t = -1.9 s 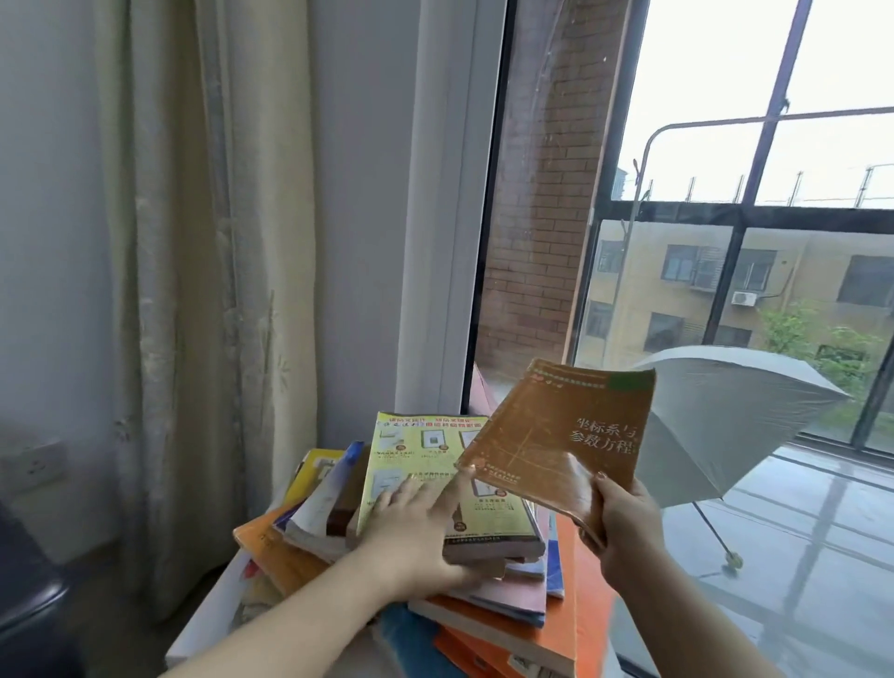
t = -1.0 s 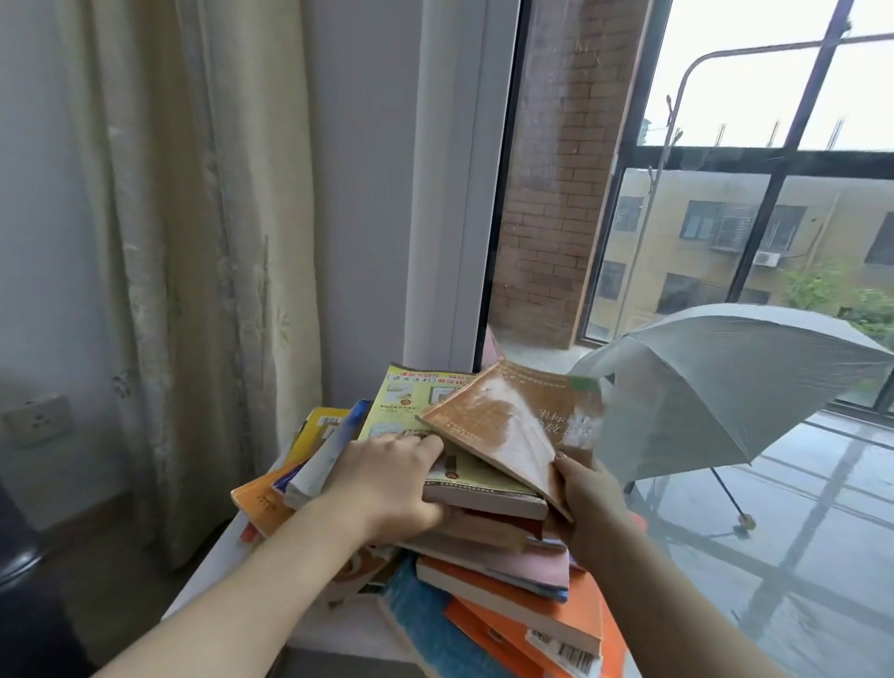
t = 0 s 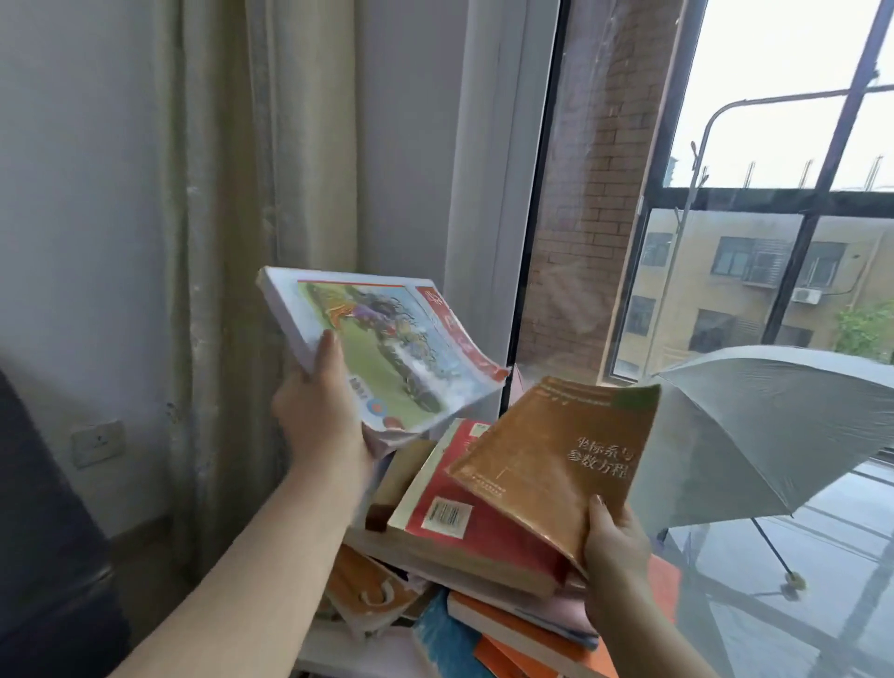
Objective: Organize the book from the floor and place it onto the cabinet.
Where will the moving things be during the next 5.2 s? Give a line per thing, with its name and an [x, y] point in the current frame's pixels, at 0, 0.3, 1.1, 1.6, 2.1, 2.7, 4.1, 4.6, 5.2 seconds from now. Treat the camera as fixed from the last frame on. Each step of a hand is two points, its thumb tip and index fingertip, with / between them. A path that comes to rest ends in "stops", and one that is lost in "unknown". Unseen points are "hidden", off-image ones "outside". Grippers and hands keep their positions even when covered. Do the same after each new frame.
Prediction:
thin brown math textbook: [562, 459] [688, 416] [471, 464] [467, 460] [475, 421] [327, 612] outside outside outside
thick white illustrated book with yellow back: [384, 352] [454, 468] [437, 522] [434, 518] [404, 372] [294, 494] outside outside outside
left hand: [332, 328]/[347, 347] [429, 462]/[441, 482] [407, 421]/[389, 434] [421, 442]/[406, 454] [406, 459]/[388, 446] outside/[269, 605] outside outside outside
right hand: [597, 490]/[585, 483] [698, 455]/[686, 446] [520, 479]/[531, 491] [497, 475]/[524, 485] [502, 453]/[506, 455] outside/[376, 624] outside outside outside

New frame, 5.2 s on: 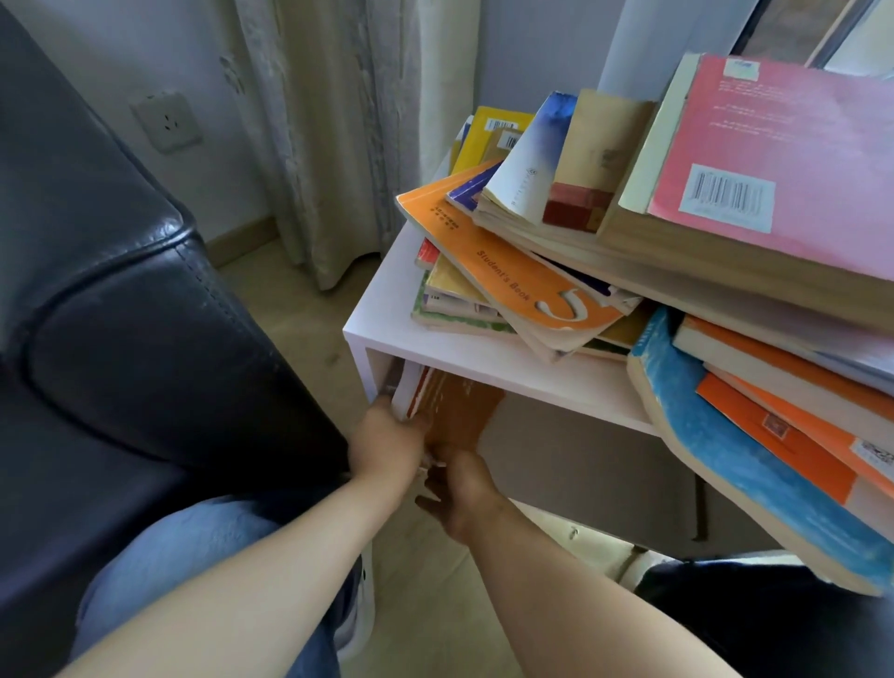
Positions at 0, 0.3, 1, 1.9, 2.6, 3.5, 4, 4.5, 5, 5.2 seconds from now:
thin brown math textbook: [458, 412] [446, 408] [466, 420] [789, 529] stops
thick white illustrated book with yellow back: [411, 394] [403, 395] [414, 399] [477, 479] stops
cream and gray book with red back: [775, 175] [775, 175] [775, 175] [775, 175] [774, 172] [689, 195] [628, 68] [638, 145] [635, 168] [652, 138]
left hand: [419, 406]/[410, 396] [417, 409]/[410, 404] [429, 404]/[408, 391] [539, 293]/[532, 293] [784, 160]/[738, 174] [697, 140]/[679, 169] outside [865, 153]/[726, 150] [654, 250]/[751, 138] [769, 204]/[736, 131]
right hand: [424, 446]/[423, 442] [420, 436]/[421, 433] [463, 447]/[459, 450] [612, 325]/[595, 338] [759, 272]/[814, 152] outside/[890, 98] outside/[881, 105] outside/[877, 133] [826, 208]/[861, 176] [860, 221]/outside

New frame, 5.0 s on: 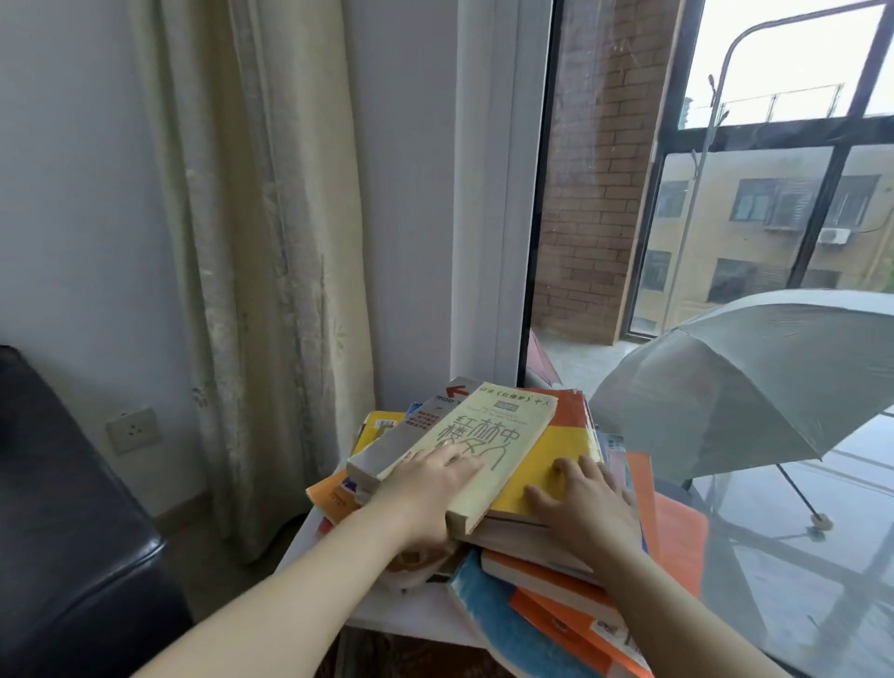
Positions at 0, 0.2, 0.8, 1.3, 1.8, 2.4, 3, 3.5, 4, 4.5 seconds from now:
thin brown math textbook: [433, 660] [433, 660] [433, 660] [433, 660] [433, 660] [433, 660] [433, 660] [433, 660] outside outside
cream and gray book with red back: [461, 447] [463, 433] [459, 428] [421, 378] [535, 447] [548, 451] [458, 487] [406, 671] outside outside
orange and yellow English textbook: [552, 459] [545, 460] [559, 435] [561, 457] [624, 509] [555, 532] [532, 428] [400, 580] [402, 646] [313, 660]
left hand: [452, 509]/[486, 443] [487, 481]/[473, 444] [456, 474]/[451, 434] [410, 398]/[397, 387] [609, 520]/[571, 476] [513, 457]/[481, 438] [423, 496]/[423, 482] outside/[367, 643] outside outside
right hand: [527, 475]/[551, 451] [547, 478]/[584, 456] [578, 446]/[583, 434] [502, 512]/[486, 468] [624, 431]/[605, 458] [569, 481]/[594, 459] [524, 564]/[541, 471] outside outside outside

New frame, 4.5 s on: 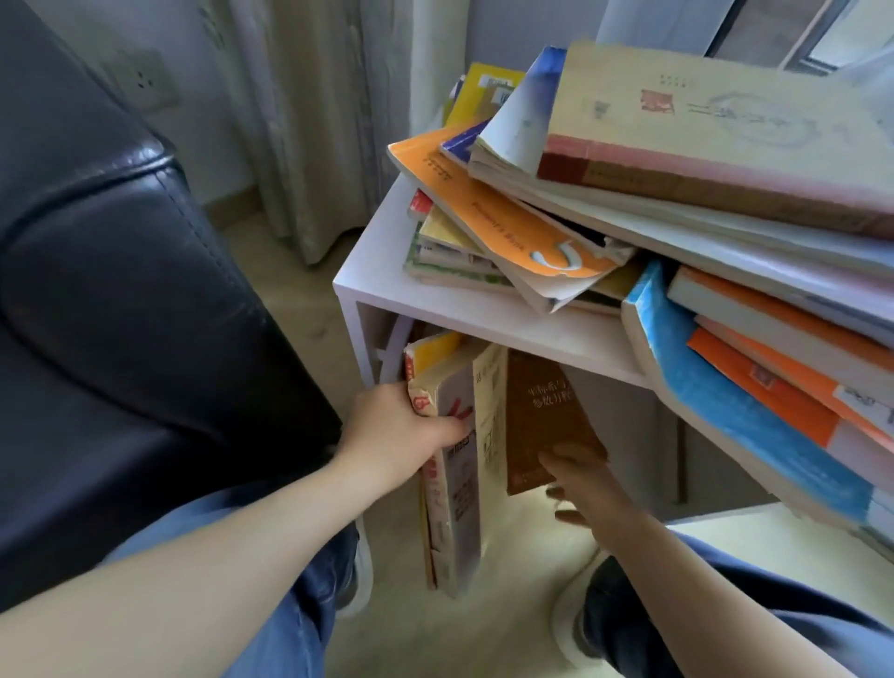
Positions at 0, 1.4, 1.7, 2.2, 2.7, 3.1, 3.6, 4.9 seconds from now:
thin brown math textbook: [548, 419] [578, 417] stops
cream and gray book with red back: [461, 454] [467, 388] [469, 390] [478, 386] stops
orange and yellow English textbook: [426, 356] [417, 370] [417, 367] [442, 381] stops
tan book with dark red spine: [719, 137] [719, 137] [719, 137] [719, 137] [719, 137] [702, 116] [697, 128] outside
left hand: [469, 421]/[464, 414] [463, 390]/[457, 402] [448, 407]/[448, 425] [445, 378]/[447, 397] [623, 91]/[613, 85] [715, 158]/[698, 129] [704, 175]/[704, 94] outside
right hand: [535, 453]/[541, 447] [479, 426]/[472, 415] [469, 425]/[465, 427] [507, 403]/[498, 410] [711, 117]/[671, 111] [736, 140]/[722, 131] [838, 130]/[863, 124] [884, 156]/[844, 154]

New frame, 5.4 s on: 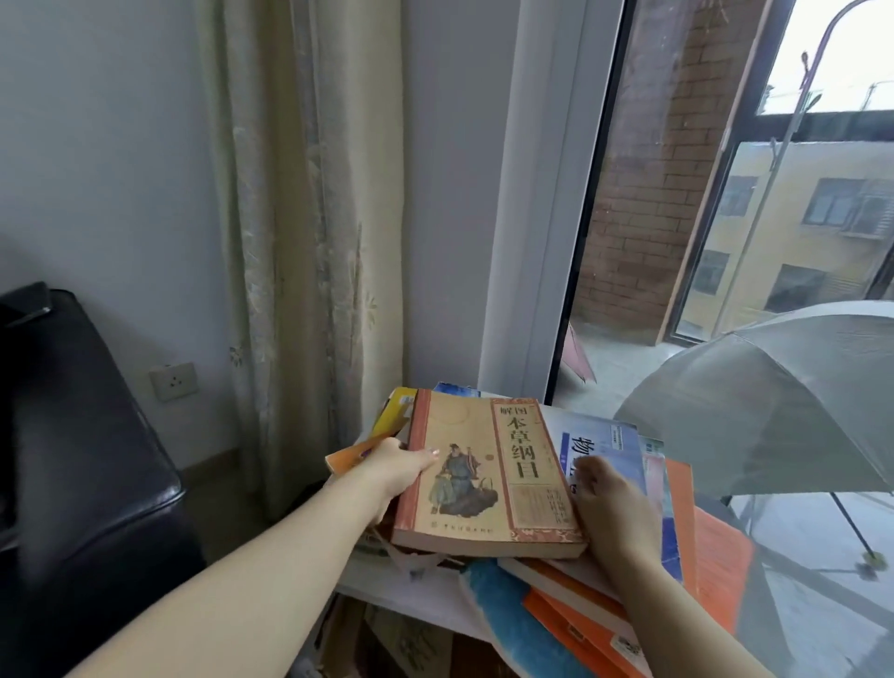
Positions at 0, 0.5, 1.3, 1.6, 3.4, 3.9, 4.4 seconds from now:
thin brown math textbook: [478, 661] [478, 661] [478, 661] hidden hidden outside outside
tan book with dark red spine: [489, 468] [485, 439] [351, 626] outside outside outside outside
left hand: [445, 450]/[423, 447] [439, 462]/[416, 428] outside/[311, 583] outside [356, 649]/[340, 633] [374, 673]/[366, 673] [389, 677]/outside
right hand: [584, 465]/[570, 459] [549, 470]/[537, 488] outside/[404, 658] outside unknown

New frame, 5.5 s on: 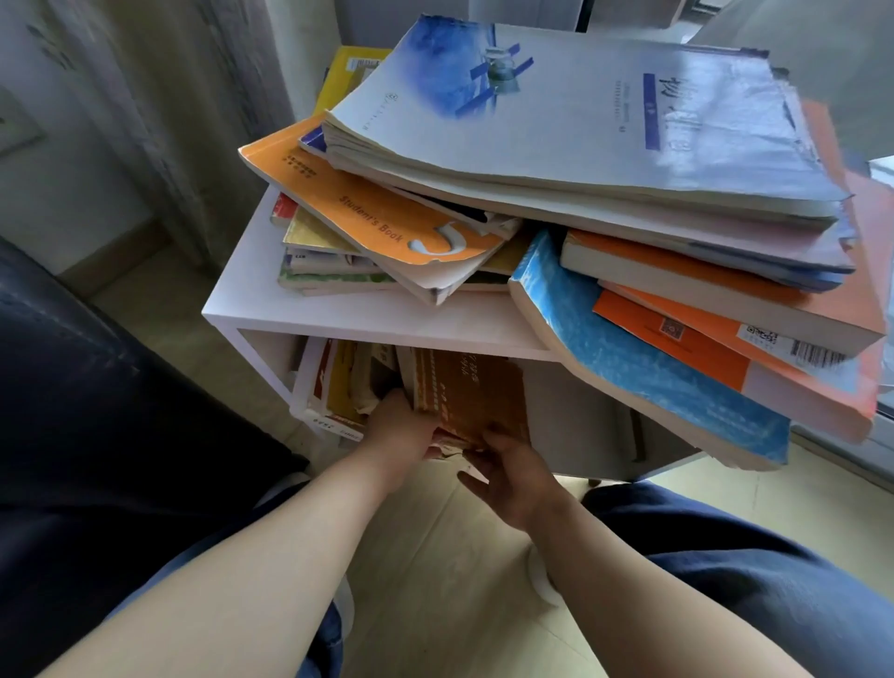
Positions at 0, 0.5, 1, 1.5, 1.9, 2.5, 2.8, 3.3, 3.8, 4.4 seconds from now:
thin brown math textbook: [478, 398] [503, 404] [555, 408] stops
tan book with dark red spine: [416, 391] [422, 395] [440, 395] stops
white and blue physics textbook: [580, 123] [580, 123] [580, 123] [580, 123] [580, 123] [583, 71] [591, 55] outside [625, 95] outside
thin pale pink book: [670, 231] [670, 231] [670, 231] [670, 231] [670, 231] [670, 231] [670, 231] [670, 231] [670, 231] outside
left hand: [437, 404]/[428, 391] [410, 407]/[400, 396] [423, 384]/[431, 369] [475, 188]/[485, 190] [572, 191]/[541, 136] [518, 132]/[544, 105] [541, 113]/[548, 91] outside [580, 251]/[613, 120] outside/[524, 8]
right hand: [477, 433]/[477, 418] [486, 443]/[474, 443] [498, 425]/[488, 435] [664, 184]/[616, 186] [673, 153]/[657, 112] [745, 105]/[759, 33] [877, 33]/[860, 9] outside outside/[810, 56] [852, 79]/[796, 99]

